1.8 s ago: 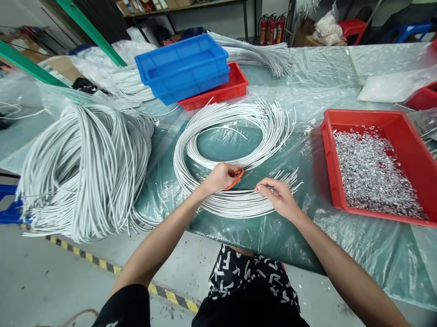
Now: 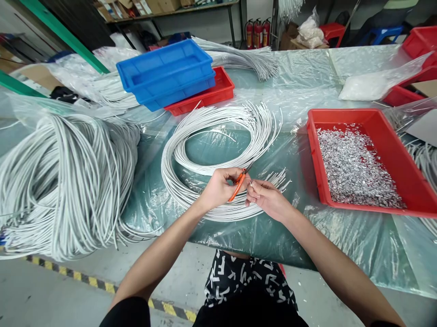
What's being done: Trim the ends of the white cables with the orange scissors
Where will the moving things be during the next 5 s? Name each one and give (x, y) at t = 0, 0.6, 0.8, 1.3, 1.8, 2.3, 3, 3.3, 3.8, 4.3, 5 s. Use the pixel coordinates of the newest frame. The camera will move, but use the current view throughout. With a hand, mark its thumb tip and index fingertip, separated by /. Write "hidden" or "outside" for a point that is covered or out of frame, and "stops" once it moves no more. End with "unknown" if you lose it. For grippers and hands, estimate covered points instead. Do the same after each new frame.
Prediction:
orange-handled scissors: (239, 183) (214, 233) (218, 256) (219, 273) (204, 288) (182, 292) (119, 307) (172, 233) (208, 211) (210, 226) (212, 230)
white cable: (251, 185) (248, 211) (239, 230) (220, 276) (220, 276) (220, 276) (220, 276) (220, 276) hidden hidden hidden
white cable: hidden hidden hidden hidden hidden (246, 222) (211, 219) (219, 206) (229, 202) (227, 212) (228, 215)
left hand: (254, 183)/(247, 185) (222, 232)/(222, 236) (217, 253)/(213, 260) (221, 273)/(220, 273) (202, 287)/(205, 287) (181, 294)/(188, 284) (130, 310)/(138, 289) (184, 236)/(181, 233) (213, 213)/(206, 217) (212, 229)/(205, 237) (215, 231)/(204, 243)
right hand: (252, 182)/(257, 193) (261, 176)/(256, 177) (262, 175)/(261, 177) (251, 201)/(251, 205) (264, 217)/(264, 219) (245, 225)/(248, 220) (203, 200)/(211, 205) (215, 193)/(217, 194) (231, 198)/(226, 206) (226, 210)/(225, 222) (225, 217)/(226, 229)

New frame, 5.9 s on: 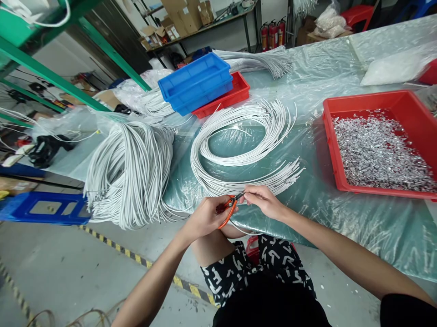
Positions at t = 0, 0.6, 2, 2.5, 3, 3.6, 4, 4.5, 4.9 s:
orange-handled scissors: (230, 206) (229, 209) (227, 215) (226, 214) (223, 215) (224, 210) (227, 207) (226, 210) (222, 217)
white cable: (244, 193) (245, 194) (242, 201) (239, 203) (236, 205) (236, 202) (238, 199) (237, 205) (234, 212)
left hand: (237, 207)/(225, 216) (235, 209)/(221, 219) (232, 216)/(222, 226) (233, 214)/(228, 216) (235, 206)/(233, 219) (234, 204)/(233, 208) (236, 202)/(235, 208) (235, 207)/(232, 209) (227, 216)/(224, 219)
right hand: (243, 195)/(241, 205) (243, 196)/(243, 204) (240, 202)/(240, 211) (240, 204)/(242, 208) (237, 206)/(242, 210) (236, 204)/(237, 206) (239, 200)/(240, 206) (238, 207)/(238, 211) (236, 212)/(240, 217)

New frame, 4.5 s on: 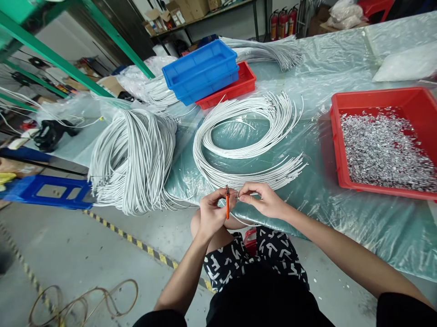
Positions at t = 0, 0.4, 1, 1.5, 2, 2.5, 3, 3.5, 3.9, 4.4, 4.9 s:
orange-handled scissors: (227, 200) (223, 206) (229, 208) (229, 209) (226, 209) (232, 175) (246, 162) (227, 202) (218, 216) (241, 223) (238, 230)
white cable: (238, 195) (235, 202) (238, 203) (238, 203) (238, 197) (241, 196) (257, 206) (243, 234) (251, 228) (255, 225) hidden
left hand: (236, 197)/(233, 200) (227, 206)/(225, 209) (228, 206)/(228, 212) (229, 207)/(233, 209) (228, 207)/(232, 206) (238, 175)/(231, 182) (252, 161)/(244, 167) (231, 201)/(226, 207) (220, 214)/(218, 220) (241, 226)/(241, 227) (238, 233)/(241, 232)
right hand: (239, 197)/(239, 202) (237, 202)/(241, 208) (240, 201)/(243, 208) (239, 201)/(242, 208) (240, 197)/(240, 201) (246, 196)/(245, 200) (265, 208)/(260, 209) (255, 234)/(252, 236) (262, 231)/(263, 229) (274, 246)/(274, 250) (287, 173)/(287, 174)

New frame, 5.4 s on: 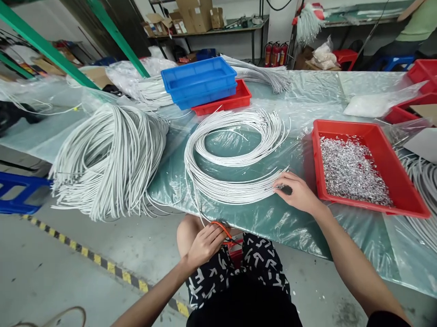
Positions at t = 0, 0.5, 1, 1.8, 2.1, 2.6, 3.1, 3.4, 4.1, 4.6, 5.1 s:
orange-handled scissors: (225, 235) (212, 236) (209, 218) (223, 225) (224, 226) (224, 227) (223, 230) (224, 233) (224, 228) (218, 219) (224, 217)
white cable: hidden (267, 196) (237, 202) (235, 207) (236, 207) (237, 208) stops
left hand: (222, 237)/(226, 236) (212, 237)/(217, 232) (214, 215)/(207, 223) (229, 222)/(218, 232) (229, 223)/(217, 234) (231, 224)/(225, 231) (231, 229)/(227, 236) (233, 232)/(232, 237) (230, 228)/(222, 235) (227, 219)/(226, 215) (239, 213)/(236, 213)
right hand: (276, 189)/(273, 189) (270, 195)/(270, 198) (239, 196)/(238, 203) (237, 206)/(232, 216) (236, 207)/(233, 216) (236, 209)/(235, 218) (237, 212)/(236, 217) (239, 212)/(235, 216) (238, 214)/(242, 225) stops

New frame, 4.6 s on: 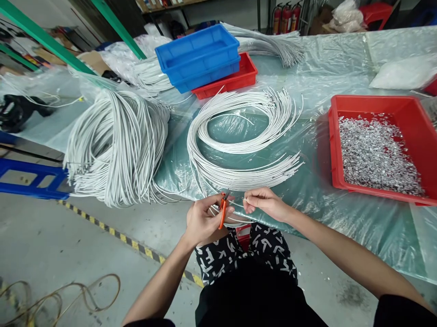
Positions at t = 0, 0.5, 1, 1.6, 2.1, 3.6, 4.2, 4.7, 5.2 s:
orange-handled scissors: (223, 208) (230, 207) (228, 206) (226, 202) (234, 169) (243, 158) (212, 172) (184, 217) (207, 226)
white cable: (244, 201) (243, 200) (242, 199) (240, 206) (240, 207) (245, 203) (244, 218) (243, 222) (237, 222)
left hand: (233, 208)/(231, 204) (244, 203)/(242, 202) (242, 201)/(242, 201) (241, 197)/(239, 197) (238, 168)/(235, 174) (248, 158)/(246, 162) (218, 164)/(221, 166) (192, 208)/(195, 210) (211, 216)/(214, 216)
right hand: (245, 199)/(247, 211) (243, 201)/(249, 213) (242, 201)/(244, 206) (241, 208)/(242, 209) (241, 211)/(244, 209) (244, 196)/(246, 198) (246, 213)/(246, 217) (252, 225)/(250, 239) (246, 236)/(242, 221)

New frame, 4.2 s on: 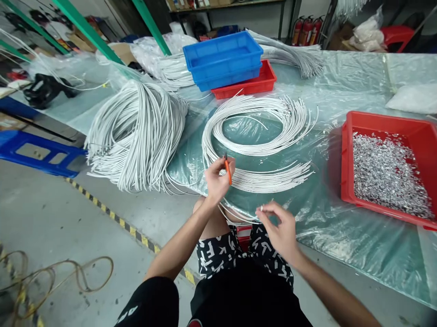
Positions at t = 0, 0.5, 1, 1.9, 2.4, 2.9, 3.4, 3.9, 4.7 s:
orange-handled scissors: (227, 169) (194, 208) (214, 220) (209, 222) (207, 221) (213, 223) (202, 230) (207, 236) (238, 203)
white cable: (254, 217) (249, 222) (243, 221) (242, 218) hidden hidden hidden hidden hidden
white cable: hidden hidden hidden hidden hidden (277, 190) (281, 204) (255, 195) (249, 200)
left hand: (234, 162)/(236, 164) (203, 201)/(205, 204) (220, 212)/(221, 212) (217, 214)/(216, 213) (215, 217)/(213, 212) (222, 217)/(219, 214) (211, 223)/(210, 220) (217, 228)/(218, 226) (248, 204)/(250, 198)
right hand: (256, 212)/(256, 216) (257, 226)/(253, 239) (251, 235)/(248, 221) (260, 255)/(265, 263) (293, 192)/(288, 190) (289, 196)/(283, 190) (292, 205)/(293, 207) (262, 184)/(260, 186) (250, 200)/(252, 209)

